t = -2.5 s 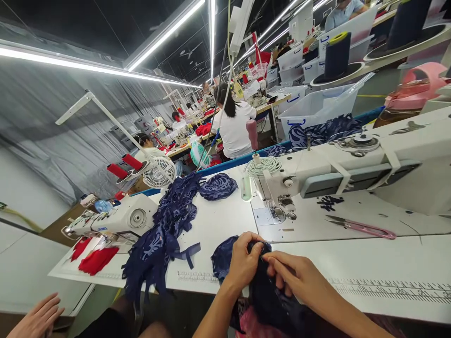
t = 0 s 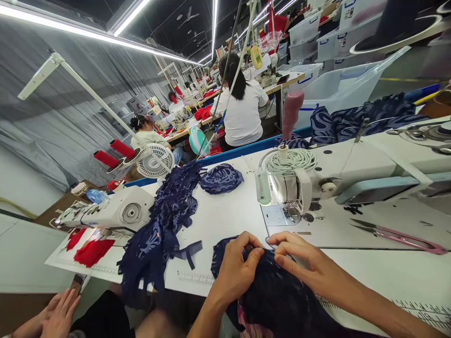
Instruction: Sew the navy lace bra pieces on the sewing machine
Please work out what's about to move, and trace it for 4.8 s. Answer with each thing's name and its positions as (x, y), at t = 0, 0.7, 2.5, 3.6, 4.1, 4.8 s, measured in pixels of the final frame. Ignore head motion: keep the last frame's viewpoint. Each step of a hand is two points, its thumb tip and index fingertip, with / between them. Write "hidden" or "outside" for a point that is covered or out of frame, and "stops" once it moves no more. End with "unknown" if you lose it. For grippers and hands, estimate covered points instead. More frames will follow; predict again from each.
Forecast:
navy lace bra: (271, 293) (243, 256) (252, 246) (255, 239) (265, 233) (263, 229)
left hand: (260, 248)/(262, 254) (251, 222)/(253, 226) (291, 242)/(291, 228) (287, 231)/(292, 221) (292, 254)/(295, 239) (288, 228)/(296, 223)
right hand: (276, 258)/(280, 266) (256, 234)/(259, 232) (316, 242)/(292, 233) unknown

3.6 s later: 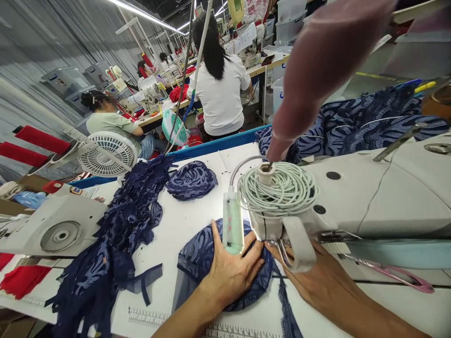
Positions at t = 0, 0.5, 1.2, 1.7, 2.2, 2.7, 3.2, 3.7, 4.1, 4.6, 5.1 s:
navy lace bra: (222, 268) (233, 263) (231, 257) (241, 250) (241, 247) (246, 248) (243, 244) (250, 246) (256, 250) (253, 247) (251, 246)
left hand: (260, 257)/(266, 241) (263, 293)/(268, 273) (260, 257)/(271, 251) (253, 259)/(269, 254) (252, 255)/(267, 248) (254, 258)/(267, 255) (258, 257)/(268, 251) (247, 264)/(257, 265) (240, 248)/(253, 251) (256, 256)/(265, 257) (254, 259)/(268, 253)

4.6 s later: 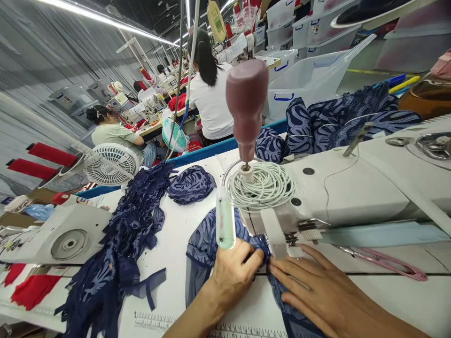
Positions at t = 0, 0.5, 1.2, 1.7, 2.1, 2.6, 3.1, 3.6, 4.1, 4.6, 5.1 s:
navy lace bra: (250, 244) (249, 244) (250, 245) (245, 241) (241, 239) (243, 239) (243, 241) (241, 239) (240, 243) (236, 242) (215, 247)
left hand: (253, 253)/(262, 253) (252, 256)/(266, 250) (253, 257)/(267, 249) (256, 257)/(269, 249) (257, 255)/(268, 246) (250, 253)/(267, 244) (250, 249)/(263, 243) (254, 253)/(268, 248) (256, 252)/(263, 245) (262, 253)/(268, 246) (247, 251)/(261, 247)
right hand: (283, 291)/(266, 269) (285, 296)/(266, 273) (286, 301)/(267, 277) (285, 299)/(268, 276) (283, 297)/(269, 277) (285, 291)/(265, 265) (280, 279)/(262, 256) (284, 292)/(264, 270) (285, 285)/(267, 264) (287, 284)/(269, 267) (280, 283)/(262, 264)

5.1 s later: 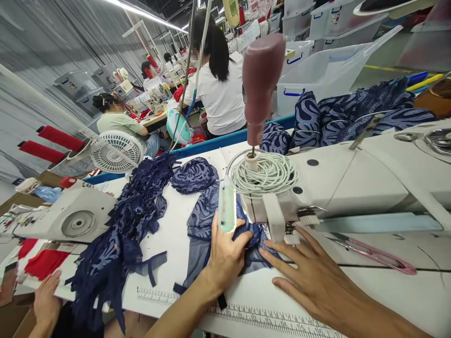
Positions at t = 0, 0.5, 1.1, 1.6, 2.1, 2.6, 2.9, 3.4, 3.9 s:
navy lace bra: (215, 235) (211, 229) (210, 226) (210, 222) (207, 222) (208, 225) (208, 222) (206, 214) (200, 216)
left hand: (245, 240)/(259, 237) (256, 249)/(264, 244) (255, 243)/(265, 238) (251, 242)/(264, 238) (254, 236)/(262, 233) (255, 241)/(267, 232) (245, 245)/(262, 238) (242, 234)/(253, 232) (228, 238)/(239, 240)
right hand: (275, 270)/(259, 252) (281, 278)/(266, 262) (277, 275)/(260, 252) (278, 269)/(261, 246) (276, 265)/(261, 244) (288, 243)/(282, 251) (286, 246)/(264, 235) (285, 242)/(276, 244) (284, 249)/(263, 245)

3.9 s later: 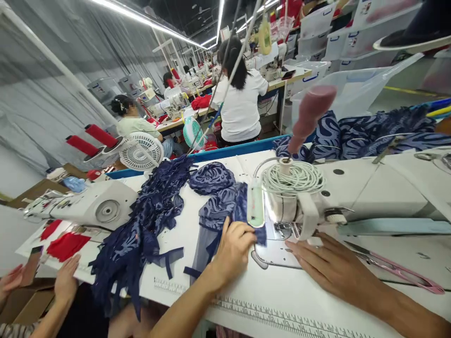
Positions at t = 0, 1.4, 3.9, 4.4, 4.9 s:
navy lace bra: (220, 216) (243, 273) hidden (203, 262) (258, 304)
left hand: (246, 239)/(257, 242) (278, 250)/(273, 234) unknown
right hand: (305, 254)/(283, 248) (297, 270)/(282, 262) unknown

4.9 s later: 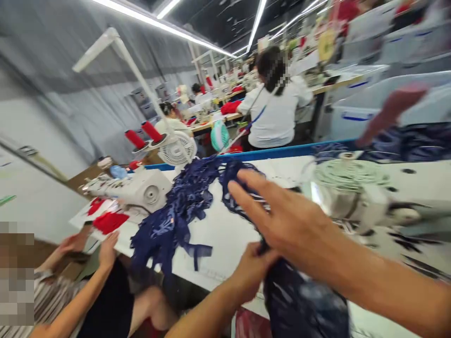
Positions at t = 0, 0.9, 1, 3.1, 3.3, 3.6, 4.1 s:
navy lace bra: (303, 300) (268, 227) (268, 223) (273, 216) (272, 212) (273, 211) (273, 208)
left hand: (283, 255)/(288, 263) (313, 279)/(301, 239) (316, 275)/(303, 235) (314, 259)/(321, 244) (315, 253)/(323, 242) (313, 248)/(321, 242) (311, 244)/(318, 239)

